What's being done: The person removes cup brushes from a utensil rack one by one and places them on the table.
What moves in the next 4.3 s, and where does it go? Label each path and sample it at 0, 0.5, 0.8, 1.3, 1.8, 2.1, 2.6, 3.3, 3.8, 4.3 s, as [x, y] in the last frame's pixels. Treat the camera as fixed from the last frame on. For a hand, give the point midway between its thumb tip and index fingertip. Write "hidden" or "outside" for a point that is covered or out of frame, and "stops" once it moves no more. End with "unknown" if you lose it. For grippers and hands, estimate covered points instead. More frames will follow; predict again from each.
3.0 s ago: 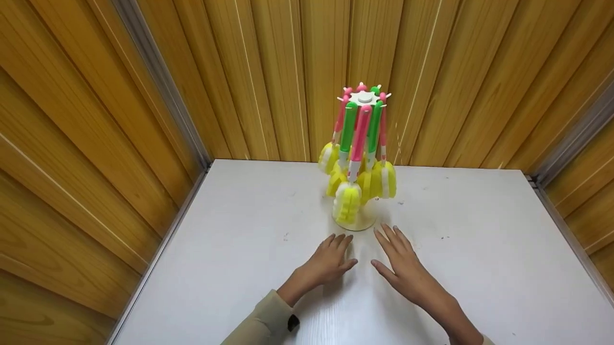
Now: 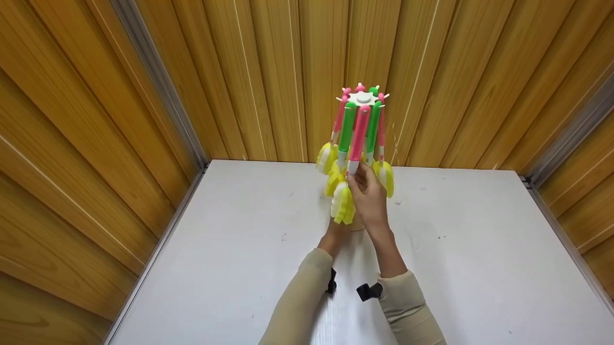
pink-handled yellow sponge cup brush: [352, 169] [352, 171] [357, 171] [357, 171] [358, 171] [361, 172] [373, 174] [395, 194] [409, 222] [415, 230]
right hand: [357, 172] [360, 173] [364, 172] [364, 171] [365, 171] [369, 174] [380, 176] [402, 195] [416, 218] [424, 226]

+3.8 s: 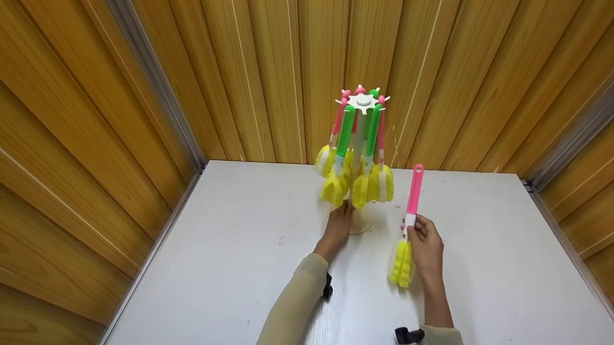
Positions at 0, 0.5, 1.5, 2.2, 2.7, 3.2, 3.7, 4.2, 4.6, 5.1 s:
pink-handled yellow sponge cup brush: [409, 227] [415, 235] [413, 253] stops
right hand: [416, 223] [424, 231] [423, 248] [425, 238] [411, 207] [386, 177] [373, 161] stops

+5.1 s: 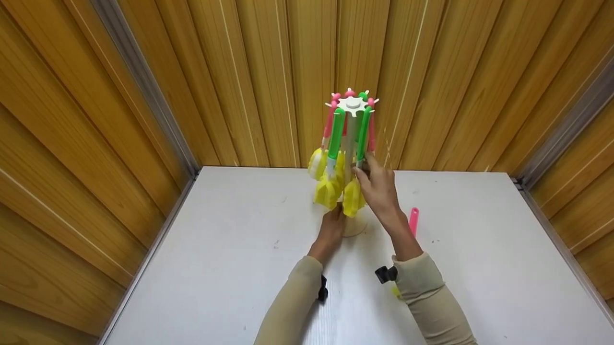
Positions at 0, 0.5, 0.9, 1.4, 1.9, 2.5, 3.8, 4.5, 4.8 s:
green-handled yellow sponge cup brush: [360, 164] [362, 163] [365, 163] [371, 162] [382, 180] [401, 197] [437, 255] [432, 255] [429, 255]
right hand: [361, 161] [362, 160] [366, 160] [372, 162] [383, 183] [404, 197] [440, 246] stops

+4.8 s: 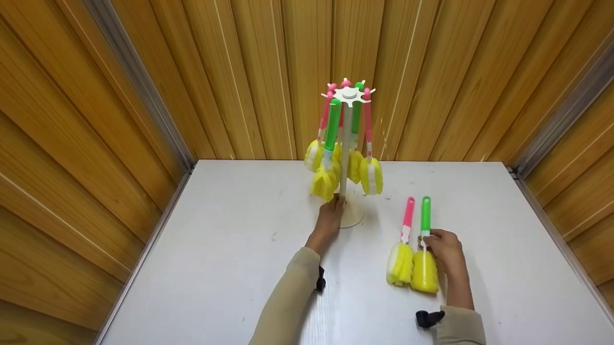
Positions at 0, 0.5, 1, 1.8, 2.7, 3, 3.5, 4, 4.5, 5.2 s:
pink-handled yellow sponge cup brush: [405, 241] [395, 235] [386, 230] stops
green-handled yellow sponge cup brush: [425, 244] [410, 235] [400, 229] stops
right hand: [433, 238] [418, 228] [406, 221] [405, 221] [406, 221] [406, 220] [405, 222] [405, 222] [405, 216] [385, 147]

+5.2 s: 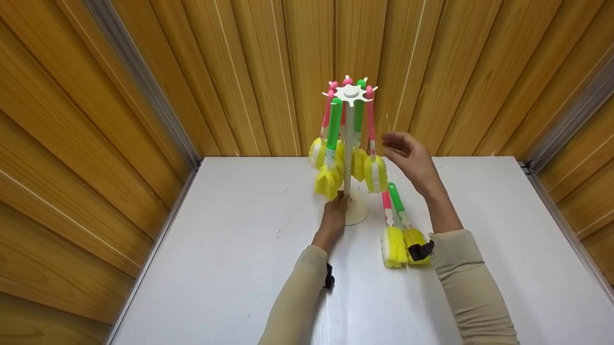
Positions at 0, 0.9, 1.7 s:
right hand: [389, 146] [373, 147] unknown

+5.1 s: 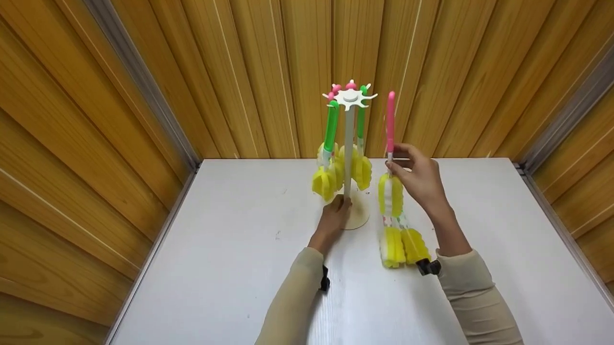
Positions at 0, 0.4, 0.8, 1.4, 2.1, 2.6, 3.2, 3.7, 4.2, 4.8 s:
pink-handled yellow sponge cup brush: [390, 156] [397, 161] [405, 169] [411, 184] [415, 195] [423, 200] [429, 209] [425, 214] [420, 218] [417, 220]
right hand: [394, 159] [402, 164] [409, 170] [413, 181] [417, 191] [428, 195] [433, 204] [430, 208] [426, 211] [423, 213]

